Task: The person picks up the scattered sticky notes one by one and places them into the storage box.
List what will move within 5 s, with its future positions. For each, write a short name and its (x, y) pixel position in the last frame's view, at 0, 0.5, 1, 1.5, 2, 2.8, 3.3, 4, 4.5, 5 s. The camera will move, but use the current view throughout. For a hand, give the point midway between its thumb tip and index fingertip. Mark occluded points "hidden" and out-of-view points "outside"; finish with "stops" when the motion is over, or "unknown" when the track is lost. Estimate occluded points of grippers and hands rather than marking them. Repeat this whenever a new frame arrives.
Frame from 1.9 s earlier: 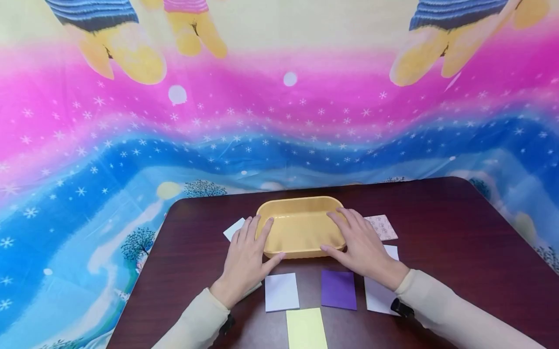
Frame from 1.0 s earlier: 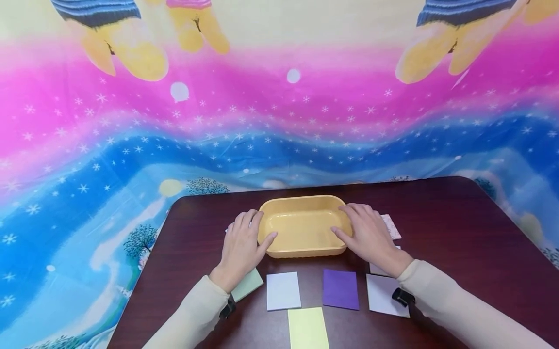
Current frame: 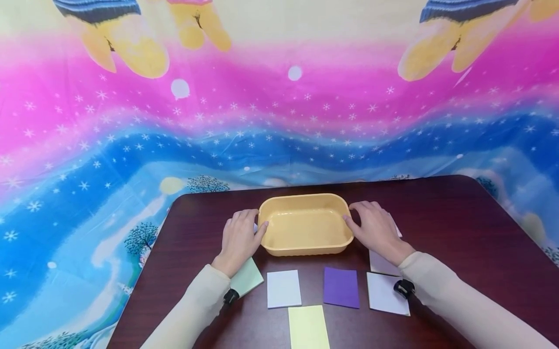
left hand: (265, 217) (263, 222) (261, 226) (262, 225) (262, 224) (263, 225) (262, 220) (267, 218) (273, 223) (282, 228)
right hand: (351, 214) (355, 221) (355, 223) (355, 221) (356, 220) (355, 220) (352, 214) (341, 217) (335, 226) (332, 234)

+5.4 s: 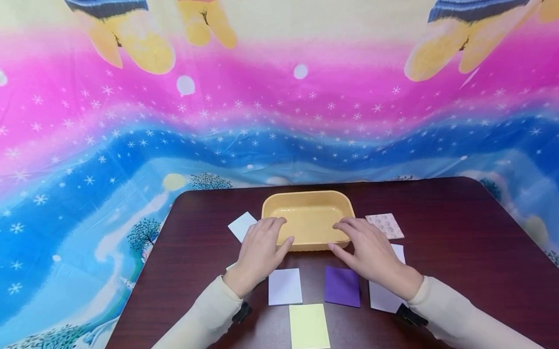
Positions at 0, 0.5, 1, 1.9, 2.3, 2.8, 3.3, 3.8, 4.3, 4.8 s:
left hand: (291, 230) (299, 235) (304, 239) (315, 244) (320, 246) (323, 246) (328, 248) (334, 250) (340, 251) (346, 249)
right hand: (334, 238) (335, 240) (339, 240) (350, 234) (357, 230) (364, 225) (373, 219) (379, 220) stops

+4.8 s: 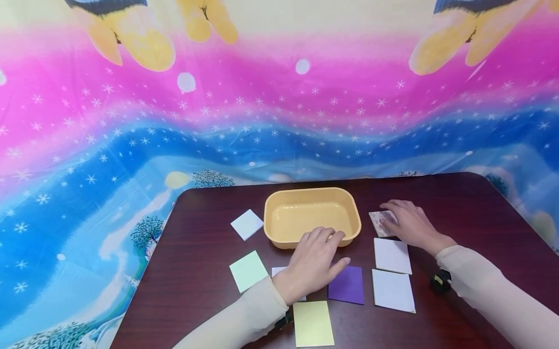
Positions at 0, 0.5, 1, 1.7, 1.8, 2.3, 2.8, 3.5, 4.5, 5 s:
left hand: (349, 247) (353, 249) (356, 251) (360, 253) (360, 253) (363, 253) (363, 253) (364, 252) (363, 242) (362, 241)

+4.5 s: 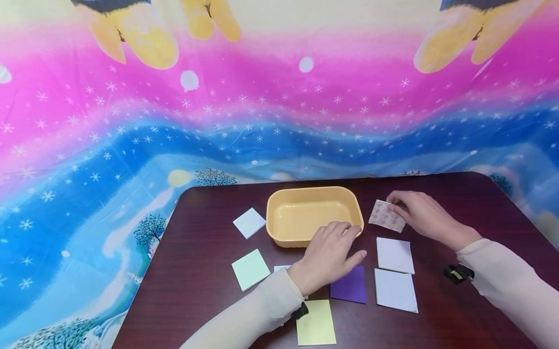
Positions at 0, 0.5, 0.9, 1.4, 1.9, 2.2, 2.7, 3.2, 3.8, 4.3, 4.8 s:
pink patterned sticky note pad: (388, 216) (387, 214) (384, 214) (380, 215) (374, 216) (369, 216) (362, 217) (357, 218) (350, 217) (346, 216) (342, 214)
left hand: (366, 241) (365, 240) (364, 238) (362, 235) (358, 232) (355, 230) (350, 228) (343, 225) (336, 222) (332, 219) (328, 218)
right hand: (392, 206) (392, 205) (390, 204) (384, 206) (378, 208) (374, 209) (367, 209) (361, 209) (355, 209) (350, 207) (345, 206)

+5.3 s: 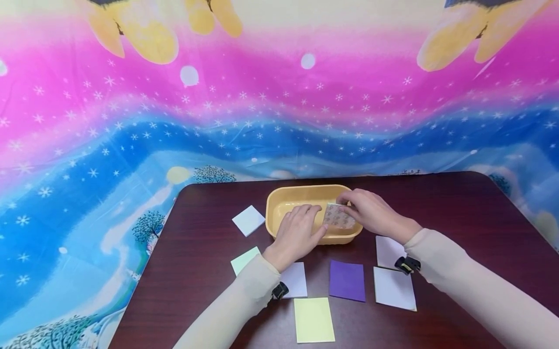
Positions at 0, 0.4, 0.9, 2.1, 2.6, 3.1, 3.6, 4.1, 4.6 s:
pink patterned sticky note pad: (340, 216) (338, 218) (336, 221) (333, 224) stops
right hand: (341, 208) (339, 210) (336, 213) (330, 216) stops

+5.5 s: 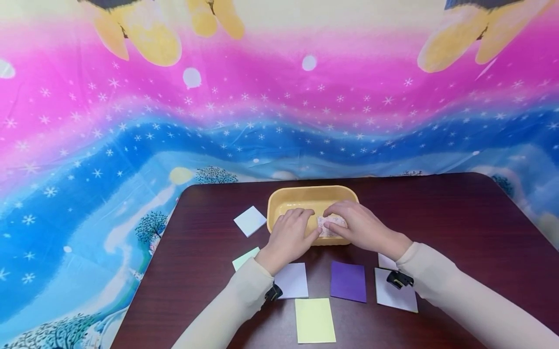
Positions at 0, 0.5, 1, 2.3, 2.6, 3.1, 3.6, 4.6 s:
left hand: (319, 221) (318, 222) (316, 224) (308, 229) (306, 228) (302, 226) (297, 224) (286, 222)
right hand: (327, 222) (323, 225) (321, 228) (312, 238) (309, 240) (306, 241) (306, 239) (298, 240)

